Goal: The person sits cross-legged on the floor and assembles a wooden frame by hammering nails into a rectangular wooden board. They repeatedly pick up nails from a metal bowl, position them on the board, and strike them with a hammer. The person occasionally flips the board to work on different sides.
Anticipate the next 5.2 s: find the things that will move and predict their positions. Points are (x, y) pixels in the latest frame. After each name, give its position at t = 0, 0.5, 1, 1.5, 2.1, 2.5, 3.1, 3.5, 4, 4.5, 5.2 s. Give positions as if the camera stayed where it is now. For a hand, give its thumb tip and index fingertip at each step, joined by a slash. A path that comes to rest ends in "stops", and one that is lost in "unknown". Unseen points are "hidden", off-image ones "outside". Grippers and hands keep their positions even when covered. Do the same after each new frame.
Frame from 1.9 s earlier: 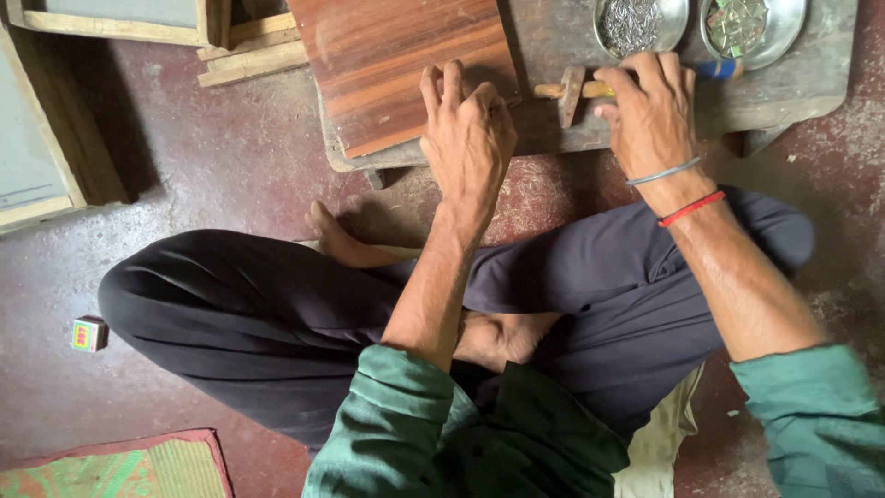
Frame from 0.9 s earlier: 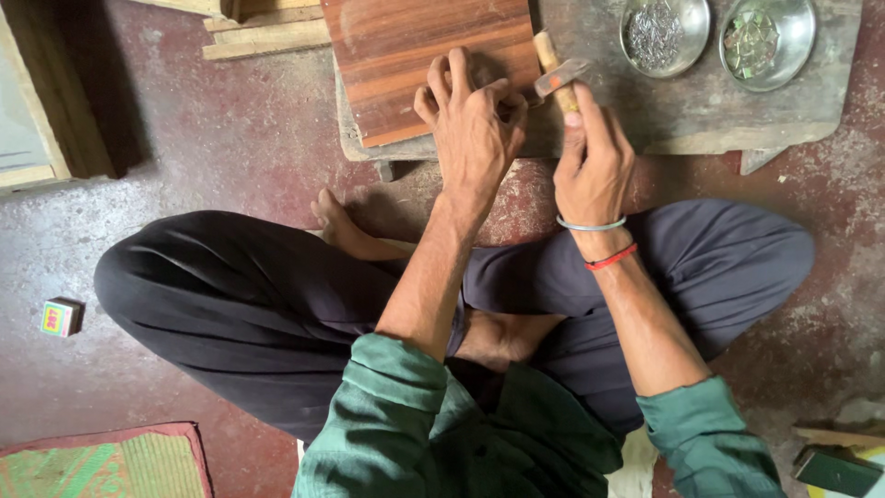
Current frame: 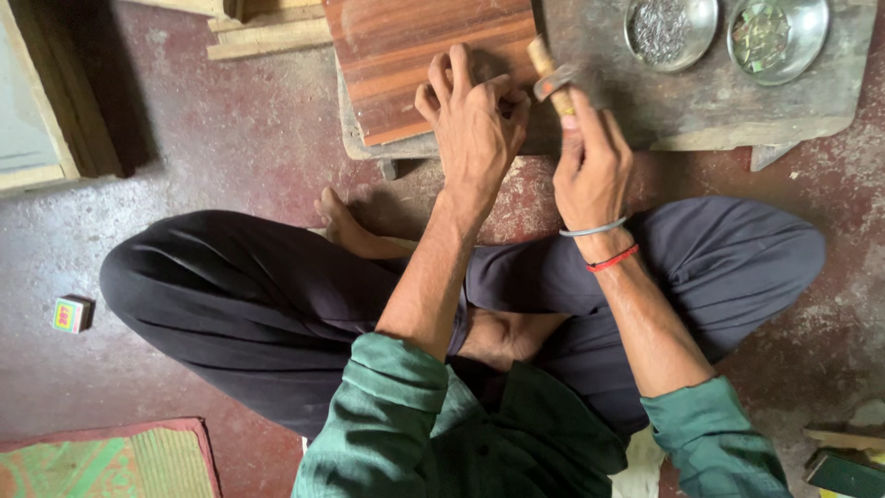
small hammer with colourful wooden handle: (563, 104) (550, 107) (570, 105) (556, 107) (582, 106) (615, 104) (593, 96) (575, 100) (562, 111) (576, 94) (566, 102)
reddish-brown wooden board: (437, 53) (433, 54) (438, 57) (432, 59) (431, 54) (444, 52) (445, 49) (453, 55) (456, 65) stops
left hand: (520, 101)/(511, 89) (521, 102)/(513, 87) (518, 103)/(509, 86) (519, 101)/(511, 87) (520, 105)/(509, 92) (516, 105)/(513, 91) (497, 114)/(513, 89) (494, 137)/(520, 89) (495, 135)/(519, 94) (493, 129)/(517, 93) (498, 126)/(518, 94)
right hand: (568, 117)/(571, 84) (570, 119)/(576, 86) (570, 119)/(573, 83) (568, 119)/(569, 85) (588, 116)/(590, 89) (609, 115)/(601, 93) (593, 112)/(606, 78) (571, 115)/(581, 80) (566, 123)/(576, 89) (576, 111)/(585, 79) (570, 122)/(575, 90)

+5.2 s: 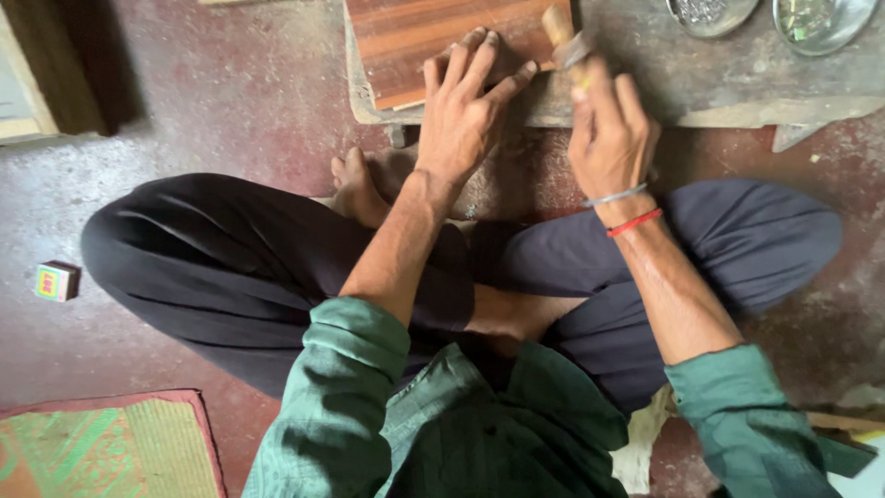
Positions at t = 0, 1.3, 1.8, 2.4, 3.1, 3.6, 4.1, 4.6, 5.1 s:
small hammer with colourful wooden handle: (581, 72) (644, 83) (635, 116) (577, 104) (620, 149) (592, 60) (600, 48) (607, 51) (556, 45)
left hand: (504, 96)/(528, 61) (493, 115)/(524, 59) (506, 90)/(527, 66) stops
right hand: (583, 95)/(592, 59) (647, 80)/(626, 63) (624, 120)/(636, 108) (575, 124)/(575, 112) (609, 119)/(585, 102) (595, 107)/(578, 103) (588, 100)/(567, 97) (587, 98)/(560, 96) (568, 93)/(575, 76)

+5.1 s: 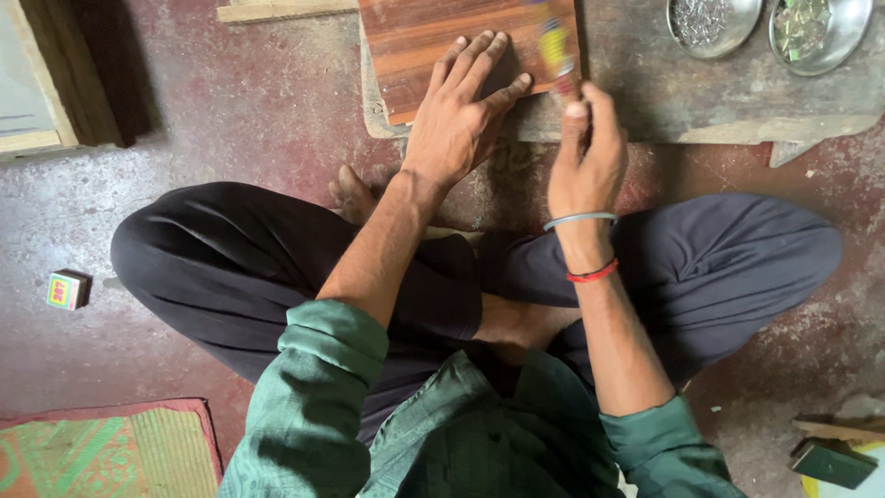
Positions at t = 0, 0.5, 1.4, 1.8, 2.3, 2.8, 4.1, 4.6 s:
small hammer with colourful wooden handle: (557, 55) (593, 54) (576, 31) (573, 34) (678, 155) (723, 193) (594, 140) (585, 112)
reddish-brown wooden board: (470, 39) (468, 39) (465, 37) (462, 37) (462, 41) (457, 41) (452, 12) (456, 28)
left hand: (508, 103)/(527, 73) (504, 104)/(525, 70) (496, 126)/(523, 74) (502, 139)/(520, 75) (499, 124)/(519, 78) (501, 143)/(517, 84) (461, 116)/(506, 79) (470, 120)/(505, 82)
right hand: (569, 102)/(576, 85) (568, 110)/(561, 94) (579, 52)/(556, 73) (580, 43)/(557, 69) (633, 134)/(657, 117) (632, 156)/(648, 138) (581, 149)/(567, 118) (571, 131)/(554, 103)

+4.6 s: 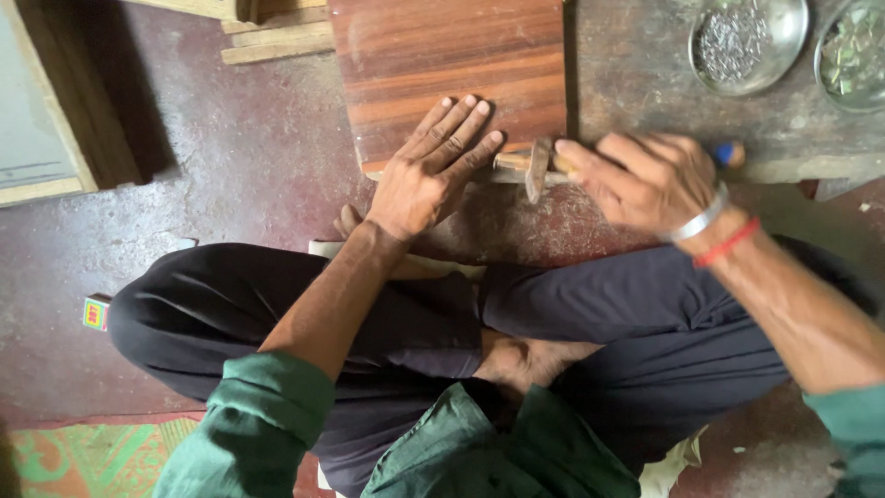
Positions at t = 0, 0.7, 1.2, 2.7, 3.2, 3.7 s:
small hammer with colourful wooden handle: (588, 163) (576, 168) (582, 155) (565, 163) (636, 140) (637, 143)
reddish-brown wooden board: (451, 73) (447, 77) (454, 80) (451, 105) (440, 108) (441, 81)
left hand: (469, 164)/(502, 129) (469, 168)/(502, 130) (467, 167)/(502, 130) (457, 167)/(493, 128) (440, 163)/(458, 126) (420, 158)/(427, 115)
right hand: (574, 180)/(554, 153) (576, 185)/(563, 167) (579, 181)/(564, 160) (570, 175)/(574, 149) (630, 155)/(650, 127) (576, 159)/(587, 130)

